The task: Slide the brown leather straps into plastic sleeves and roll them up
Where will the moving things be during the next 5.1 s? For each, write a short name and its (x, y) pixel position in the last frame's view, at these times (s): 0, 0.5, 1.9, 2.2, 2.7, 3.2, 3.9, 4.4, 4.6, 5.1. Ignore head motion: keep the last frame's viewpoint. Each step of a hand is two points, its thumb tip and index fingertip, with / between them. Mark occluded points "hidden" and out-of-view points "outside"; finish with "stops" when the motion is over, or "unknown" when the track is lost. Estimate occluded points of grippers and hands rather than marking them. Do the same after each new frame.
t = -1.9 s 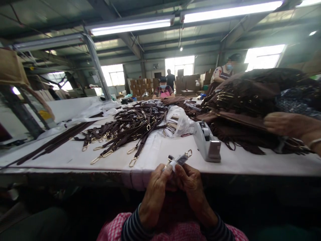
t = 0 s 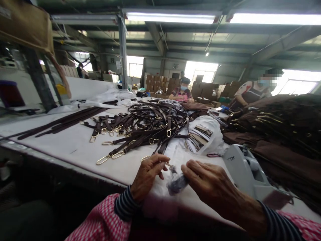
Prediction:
rolled strap in plastic sleeve: (177, 183) (209, 204) hidden (190, 85) hidden hidden hidden hidden hidden hidden
brown leather strap with gold buckle: hidden hidden hidden hidden (163, 142) (165, 144) (198, 167) (207, 200) (212, 209) (219, 176)
left hand: (168, 162)/(170, 163) (201, 201)/(211, 195) (162, 158)/(162, 158) (160, 161)/(160, 157) (152, 158)/(158, 154) (157, 150)/(156, 150) (197, 208)/(189, 205) (123, 117)/(134, 130) (144, 92)/(155, 110) (174, 229)/(177, 224)
right hand: (192, 173)/(184, 175) (226, 209)/(210, 195) unknown

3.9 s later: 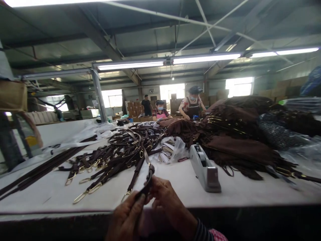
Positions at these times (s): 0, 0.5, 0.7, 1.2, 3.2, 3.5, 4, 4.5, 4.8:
brown leather strap with gold buckle: (150, 170) (156, 189) (159, 193) (172, 171) (173, 183) stops
left hand: (146, 196)/(149, 202) (92, 151)/(103, 158) (107, 130)/(117, 139) (144, 230)/(148, 226) unknown
right hand: (153, 174)/(145, 184) (152, 203)/(147, 208) (158, 206)/(153, 211) (169, 179)/(172, 183) (125, 220)/(124, 227) outside outside outside outside

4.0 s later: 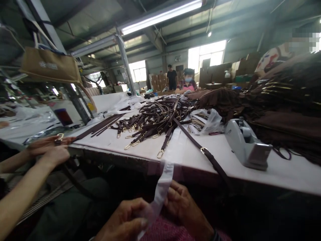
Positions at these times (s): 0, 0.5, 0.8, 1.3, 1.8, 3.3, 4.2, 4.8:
brown leather strap with gold buckle: (205, 151) (205, 151) (205, 151) (205, 151) (205, 152) (181, 126) stops
long clear plastic sleeve: (160, 194) (148, 213) (165, 190) (170, 198) (170, 202) (169, 192) (170, 190) (170, 189)
left hand: (149, 220)/(151, 221) outside/(137, 220) (170, 201)/(166, 203) (178, 197)/(167, 205) (174, 195)/(170, 210) (170, 190)/(172, 197) (173, 186)/(174, 193) (174, 184)/(175, 191)
right hand: (166, 186)/(158, 187) (166, 181)/(164, 189) (168, 191)/(167, 200) (169, 192)/(175, 203) (207, 154)/(209, 154) (168, 118)/(178, 125) (168, 117)/(180, 125) (169, 117)/(181, 126)

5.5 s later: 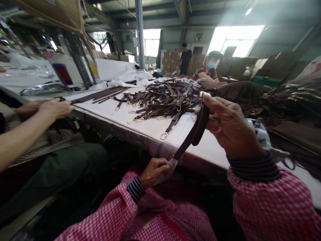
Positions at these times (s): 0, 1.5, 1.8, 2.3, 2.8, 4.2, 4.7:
brown leather strap with gold buckle: (203, 110) (211, 108) (212, 108) (212, 108) (213, 109) (216, 109) (226, 108)
long clear plastic sleeve: (168, 170) (162, 175) (163, 179) (163, 180) (163, 179) (163, 173) (164, 174)
left hand: (173, 167)/(171, 172) (175, 165)/(178, 167) (174, 166)/(175, 170) (173, 166)/(175, 170) (174, 168)/(176, 172) (177, 163)/(179, 166) (179, 164)/(182, 165)

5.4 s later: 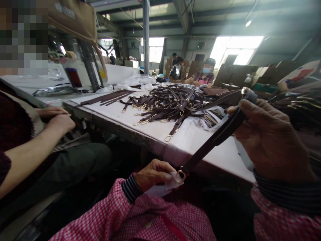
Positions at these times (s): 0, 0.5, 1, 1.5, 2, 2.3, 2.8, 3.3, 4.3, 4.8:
brown leather strap with gold buckle: (242, 107) (229, 112) (242, 116) (234, 117) (222, 154) (224, 160) (240, 142) (245, 134) (240, 141) (244, 139)
long clear plastic sleeve: (165, 187) (170, 175) (172, 174) (161, 178) (151, 183) (155, 183) (166, 169) (171, 170) (168, 175) (161, 178)
left hand: (174, 178)/(178, 178) (171, 176)/(176, 171) (179, 179)/(179, 168) (174, 170)/(171, 172) (158, 181)/(155, 186) (163, 178)/(161, 181) (178, 179)/(174, 165) (183, 183)/(182, 165) (182, 165)/(178, 164) (182, 166)/(174, 167)
right hand: (237, 102)/(239, 101) (224, 112)/(228, 110) (234, 118)/(241, 116) (227, 119)/(232, 119) (191, 155)/(189, 150) (190, 156)/(185, 160) (199, 148)/(199, 153) (203, 147)/(204, 151) (206, 146)/(204, 151) (208, 142)/(209, 149)

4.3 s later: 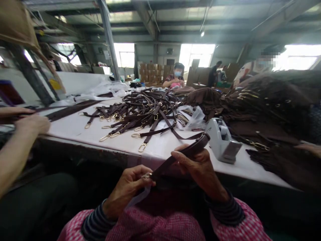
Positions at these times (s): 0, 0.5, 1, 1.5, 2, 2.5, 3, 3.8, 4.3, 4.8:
brown leather strap with gold buckle: (204, 139) (205, 137) (203, 135) (200, 137) (197, 141) (202, 165) (201, 174) (185, 182) (183, 182) (186, 184)
long clear plastic sleeve: (141, 195) (131, 203) (147, 181) (142, 192) (150, 190) (151, 186) (133, 190) (119, 199) (121, 199) (116, 204)
left hand: (155, 178)/(153, 177) (154, 180)/(147, 182) (160, 192)/(154, 184) (167, 190)/(164, 180) (171, 199)/(172, 168) (170, 200)/(164, 155) (129, 177)/(131, 171) (134, 204)/(134, 213) (135, 204)/(134, 214) (143, 208)/(146, 212)
right hand: (173, 152)/(174, 157) (175, 147)/(179, 154) (172, 148)/(177, 156) (169, 153)/(172, 158) (164, 167)/(169, 174) (157, 177)/(155, 187) (159, 172)/(159, 181) (140, 198)/(142, 207) (140, 204)/(142, 212) (140, 202)/(142, 203)

